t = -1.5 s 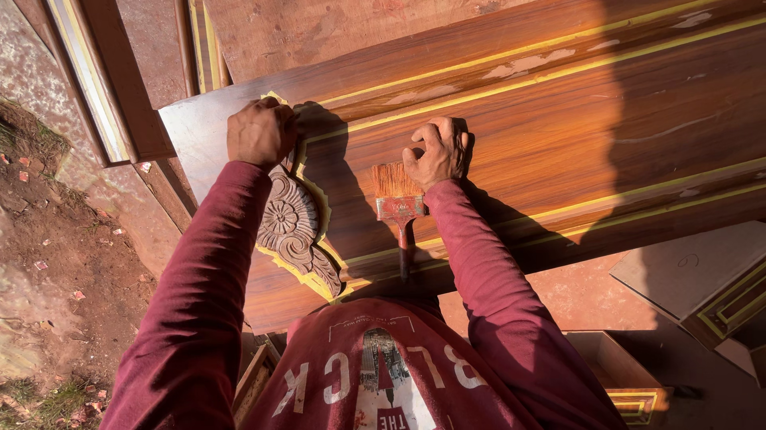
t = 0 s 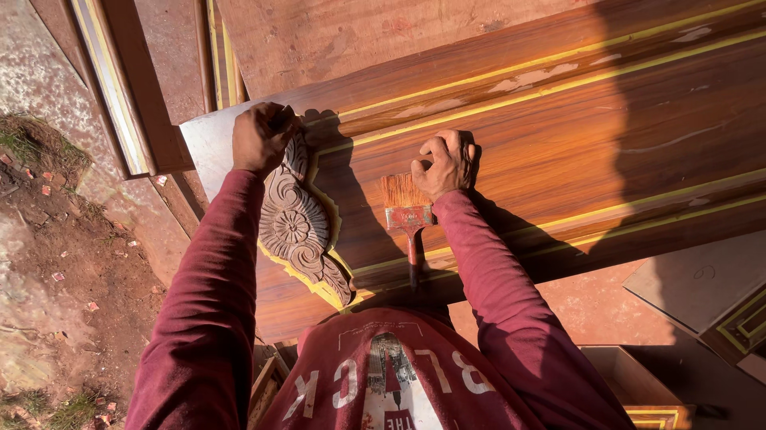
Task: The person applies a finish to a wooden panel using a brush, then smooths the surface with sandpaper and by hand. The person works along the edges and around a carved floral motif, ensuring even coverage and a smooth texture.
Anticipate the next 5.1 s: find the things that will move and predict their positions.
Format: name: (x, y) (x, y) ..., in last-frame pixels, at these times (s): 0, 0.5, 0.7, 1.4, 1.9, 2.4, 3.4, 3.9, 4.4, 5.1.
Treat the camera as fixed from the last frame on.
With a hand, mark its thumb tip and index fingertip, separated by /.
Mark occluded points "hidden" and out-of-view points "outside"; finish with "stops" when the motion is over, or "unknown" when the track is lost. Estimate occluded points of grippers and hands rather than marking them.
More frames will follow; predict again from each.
red-handled paintbrush: (409, 220) (409, 220) (409, 220) (409, 220) (409, 220) (409, 220) (409, 220) (409, 220) (413, 218) (301, 137)
worn blue-grey sandpaper scrap: (283, 118) (279, 110) (290, 122) (273, 133) hidden hidden hidden (282, 174) (285, 315) (312, 384)
left hand: (298, 120)/(290, 115) (297, 118)/(288, 114) (296, 116)/(283, 121) (292, 136)/(282, 135) (289, 116)/(289, 104) (274, 130)/(289, 119) (256, 154)/(269, 149) (293, 170)/(280, 119) (289, 315)/(290, 313) (318, 385)/(320, 389)
right hand: (419, 159)/(427, 152) (420, 158)/(426, 151) (419, 161)/(427, 153) (418, 163)/(424, 155) (421, 162)/(427, 155) (423, 163)/(426, 152) (424, 153)/(429, 149) (425, 159)/(431, 157) (418, 269)/(405, 263) (342, 124)/(332, 127)

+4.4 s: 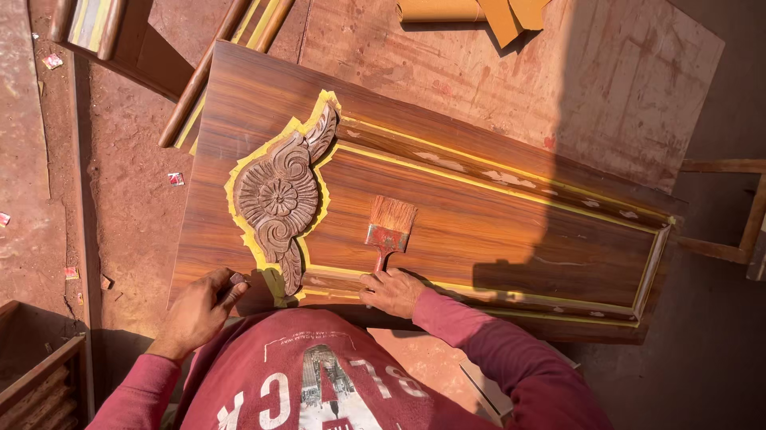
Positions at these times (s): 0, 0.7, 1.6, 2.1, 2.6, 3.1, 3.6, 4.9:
red-handled paintbrush: (388, 239) (361, 119) (416, 71) (304, 232) (279, 322) (568, 375) (485, 243) (607, 68)
worn blue-grey sandpaper scrap: (236, 281) (217, 360) (234, 340) (233, 323) (231, 290) (301, 256) (379, 312) (550, 112)
orange sandpaper piece: (528, 12) (528, 12) (528, 12) (528, 12) (528, 12) (528, 12) (528, 12) (590, 31)
left hand: (245, 282)/(238, 282) (226, 371)/(220, 377) (242, 354)/(236, 351) (225, 356)/(222, 346) (213, 327)/(205, 327) (301, 289)/(300, 276) (400, 340)/(403, 343) (564, 62)/(573, 48)
right hand: (377, 285)/(367, 276) (404, 137)/(401, 135) (384, 159)/(378, 167) (325, 261)/(323, 264) (347, 345)/(352, 342) (506, 395)/(504, 396) (472, 365)/(472, 357) (523, 310)/(532, 293)

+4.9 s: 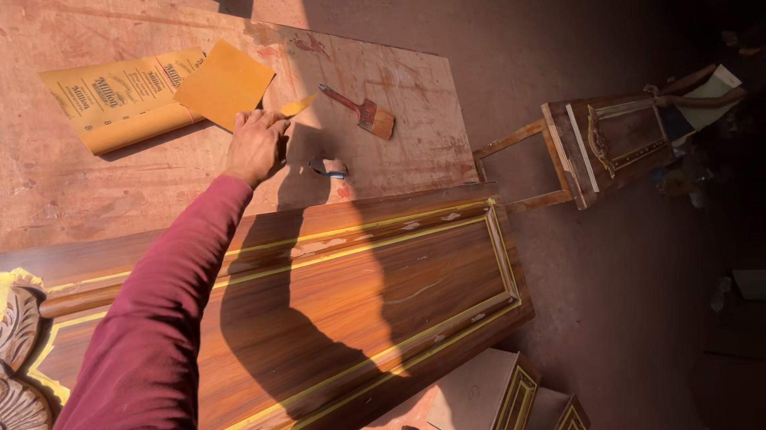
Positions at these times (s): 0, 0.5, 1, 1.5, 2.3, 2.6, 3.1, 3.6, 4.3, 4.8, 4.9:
orange sandpaper piece: (293, 107) (372, 410) outside outside outside outside outside (338, 405) outside outside outside
left hand: (285, 141)/(289, 126) (350, 412)/(351, 392) outside outside outside outside outside outside outside outside outside
right hand: (379, 389)/(385, 361) (399, 408)/(393, 394) outside outside outside outside outside (340, 406)/(329, 411) outside outside outside

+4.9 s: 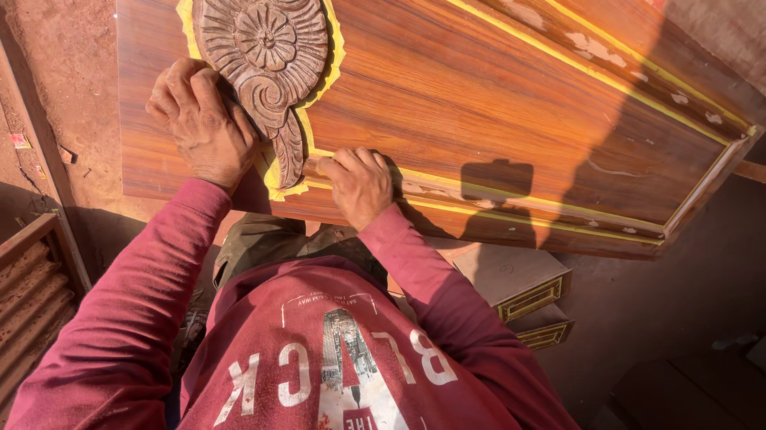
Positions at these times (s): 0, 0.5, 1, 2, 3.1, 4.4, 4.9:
orange sandpaper piece: (322, 167) (314, 165) (326, 175) (315, 176) (327, 172) (373, 177) (393, 178)
left hand: (231, 116)/(215, 81) (233, 108)/(216, 80) (235, 102)/(216, 79) (238, 101)/(216, 78) (232, 115)/(219, 83) (226, 117)/(218, 88) (236, 123)/(223, 91)
right hand: (344, 169)/(331, 166) (326, 160)/(313, 159) (335, 178)/(322, 162) (317, 181)/(303, 183) (363, 188)/(352, 168) (391, 188)/(386, 174) (409, 183)/(403, 179)

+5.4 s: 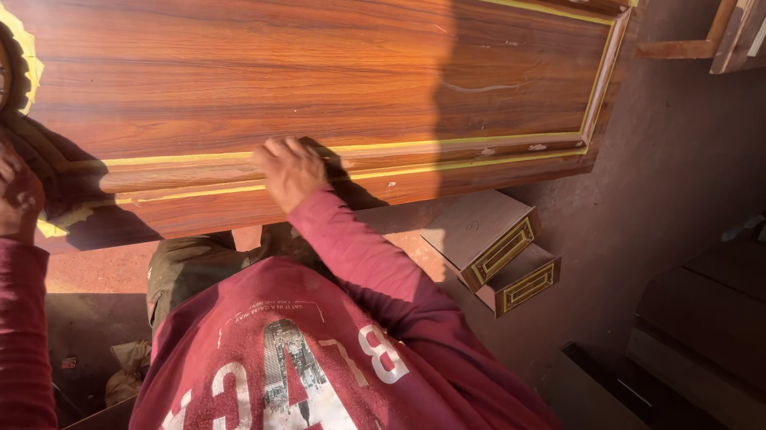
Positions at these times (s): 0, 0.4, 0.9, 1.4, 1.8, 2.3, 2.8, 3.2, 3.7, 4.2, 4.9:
orange sandpaper piece: (266, 158) (312, 160) (351, 158) (390, 166) (449, 162) (457, 157) (386, 170) (419, 163) (321, 179) (215, 218) (76, 185)
right hand: (307, 158)/(299, 158) (350, 161)/(342, 160) (358, 176)/(351, 162) (410, 169)/(404, 161) (429, 164)/(423, 157) (425, 177)/(418, 156) (377, 180)/(361, 162) (384, 176)/(369, 158) (312, 169)/(305, 156) (307, 197)/(290, 169) (393, 144)/(375, 121)

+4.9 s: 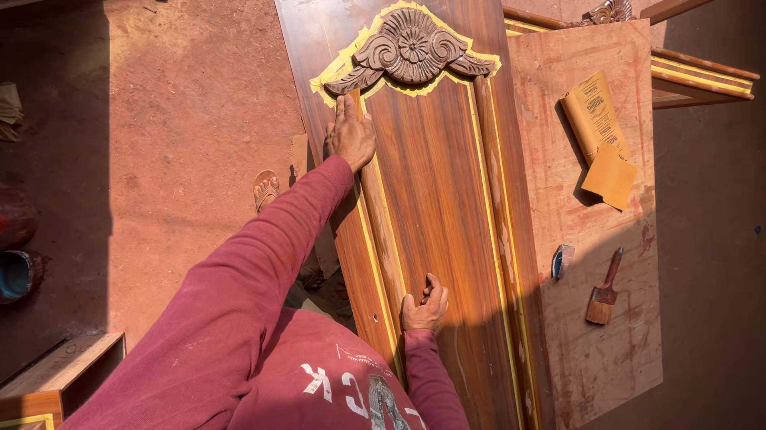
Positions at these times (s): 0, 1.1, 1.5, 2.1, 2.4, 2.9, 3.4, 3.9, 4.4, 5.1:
orange sandpaper piece: (353, 98) (365, 144) (373, 242) (355, 137) (354, 149) (354, 142) (358, 136) (355, 128) (336, 114) (365, 187)
left hand: (364, 136)/(347, 111) (371, 172)/(355, 144) (365, 257)/(371, 230) (334, 145)/(353, 126) (332, 133)/(359, 124) (333, 136)/(356, 119) (343, 134)/(358, 113) (332, 131)/(353, 114) (318, 124)/(329, 114) (353, 84)/(370, 54)
right hand: (416, 300)/(430, 279) (413, 298)/(427, 279) (411, 297)/(425, 280) (373, 293)/(416, 282) (355, 284)/(407, 275) (354, 280)/(409, 271) (356, 282)/(408, 272) (357, 277)/(411, 267) (365, 246)/(406, 232) (360, 225)/(367, 189)

